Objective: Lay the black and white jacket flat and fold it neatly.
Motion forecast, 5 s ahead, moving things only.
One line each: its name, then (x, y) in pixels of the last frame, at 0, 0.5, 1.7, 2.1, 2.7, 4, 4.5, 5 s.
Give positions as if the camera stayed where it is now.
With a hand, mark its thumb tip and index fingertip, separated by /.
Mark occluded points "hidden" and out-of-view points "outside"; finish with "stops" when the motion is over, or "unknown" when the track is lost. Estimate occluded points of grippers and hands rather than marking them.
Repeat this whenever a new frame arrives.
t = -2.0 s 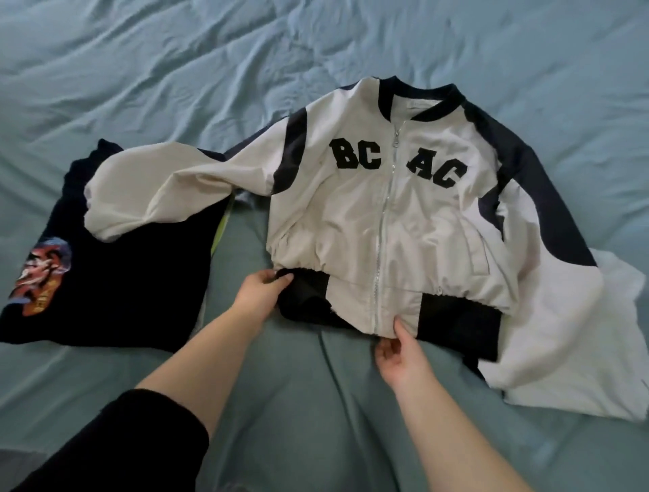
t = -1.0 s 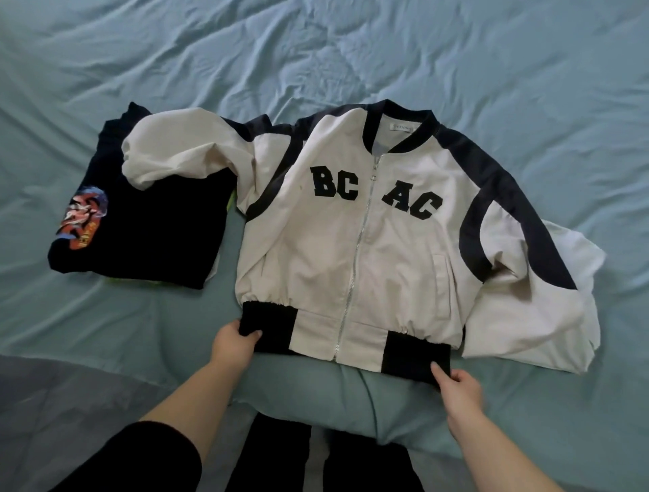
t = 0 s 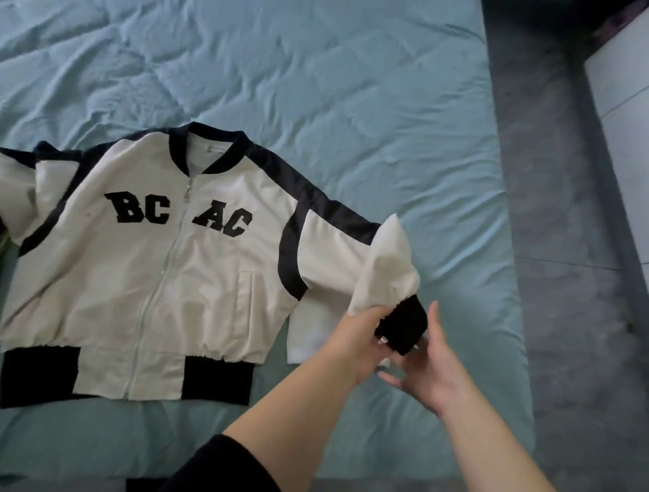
black and white jacket: (170, 259) (215, 244) (186, 264) (184, 259) (169, 260) (154, 249) (112, 238) (113, 243)
left hand: (397, 311)/(400, 299) (373, 306)/(367, 248) (169, 236)/(163, 236) (116, 206)/(114, 202) (173, 236)/(166, 193) outside outside outside
right hand: (428, 301)/(388, 307) (553, 274)/(555, 273) (296, 266)/(285, 270) (288, 271)/(286, 270) (188, 232)/(203, 210) (42, 264)/(67, 221) (42, 269)/(76, 215) (35, 229)/(70, 213)

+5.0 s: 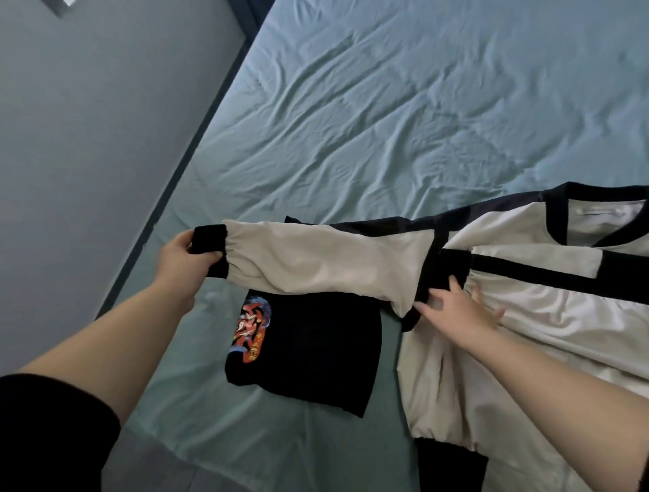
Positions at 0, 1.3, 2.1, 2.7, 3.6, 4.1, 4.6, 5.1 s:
black and white jacket: (548, 340) (591, 351) (603, 357) (585, 352) (575, 356) (596, 373) (625, 455) (625, 384)
left hand: (219, 256)/(212, 234) (497, 301)/(500, 254) (556, 306)/(569, 269) (568, 392)/(568, 342) (445, 461)/(403, 410) (446, 472)/(436, 480) outside (471, 362)/(459, 342)
right hand: (414, 303)/(426, 283) outside/(608, 313) outside (602, 392)/(596, 347) outside outside outside outside

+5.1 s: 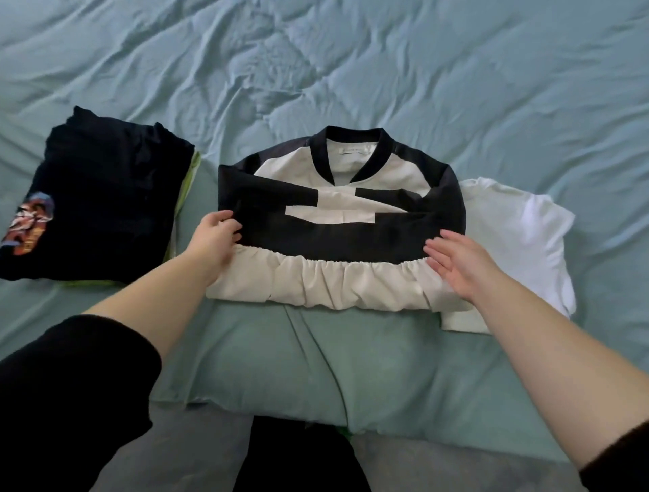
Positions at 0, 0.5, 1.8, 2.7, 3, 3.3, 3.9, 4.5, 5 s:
black and white jacket: (340, 228) (335, 215) (343, 199) (356, 250) (368, 275) (365, 278) (299, 270) (295, 273) (292, 273)
left hand: (237, 225)/(235, 214) (247, 205)/(250, 181) (292, 188)/(292, 157) (344, 301)/(373, 271) (403, 324)/(383, 272) (385, 278)/(375, 245) (231, 239)/(255, 256) (295, 265)/(289, 232) (259, 311)/(228, 255)
right hand: (434, 242)/(437, 233) (433, 225)/(436, 222) (409, 199)/(420, 179) (445, 268)/(445, 266) (459, 307)/(460, 311) (455, 309)/(451, 309) (263, 337)/(270, 283) (273, 334)/(273, 307) (333, 294)/(370, 272)

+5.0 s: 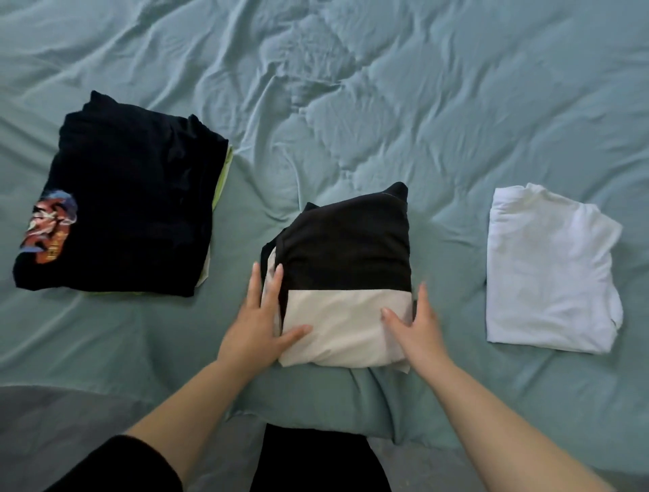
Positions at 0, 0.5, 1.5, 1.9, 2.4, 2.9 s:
black and white jacket: (342, 284) (389, 276) (576, 274) (566, 272) (559, 269) (577, 266)
folded white shirt: (551, 270) (551, 270) (551, 270) (551, 270) (507, 187) hidden
left hand: (313, 327)/(276, 265) (338, 283)/(336, 280) (580, 292)/(587, 253) (545, 276)/(500, 233) (548, 252)/(504, 265) (564, 248)/(546, 259)
right hand: (383, 306)/(417, 282) (444, 288)/(448, 293) (576, 292)/(586, 258) (623, 276)/(628, 271) (632, 268)/(582, 283) (624, 263)/(574, 278)

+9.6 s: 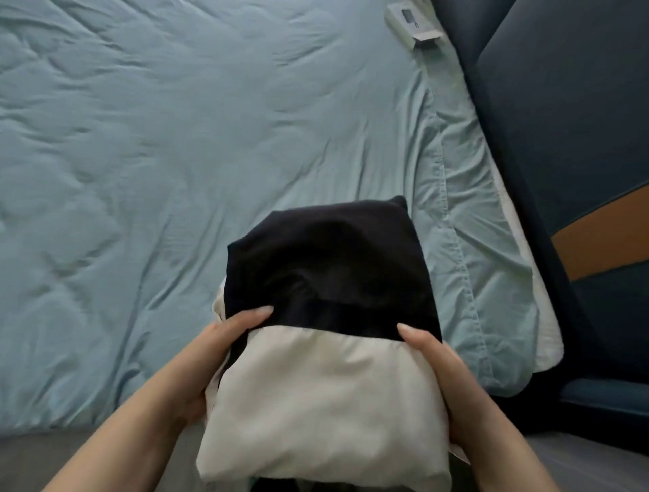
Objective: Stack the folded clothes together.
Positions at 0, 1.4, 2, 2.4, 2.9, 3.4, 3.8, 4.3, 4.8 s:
black and white jacket: (327, 340) (329, 350) (319, 353) (319, 353) (319, 353) hidden hidden hidden hidden
left hand: (261, 318)/(257, 301) (315, 341)/(307, 310) (165, 414)/(172, 392) outside outside unknown
right hand: (393, 337)/(383, 337) (359, 334)/(366, 308) (328, 405)/(328, 426) outside outside outside outside unknown

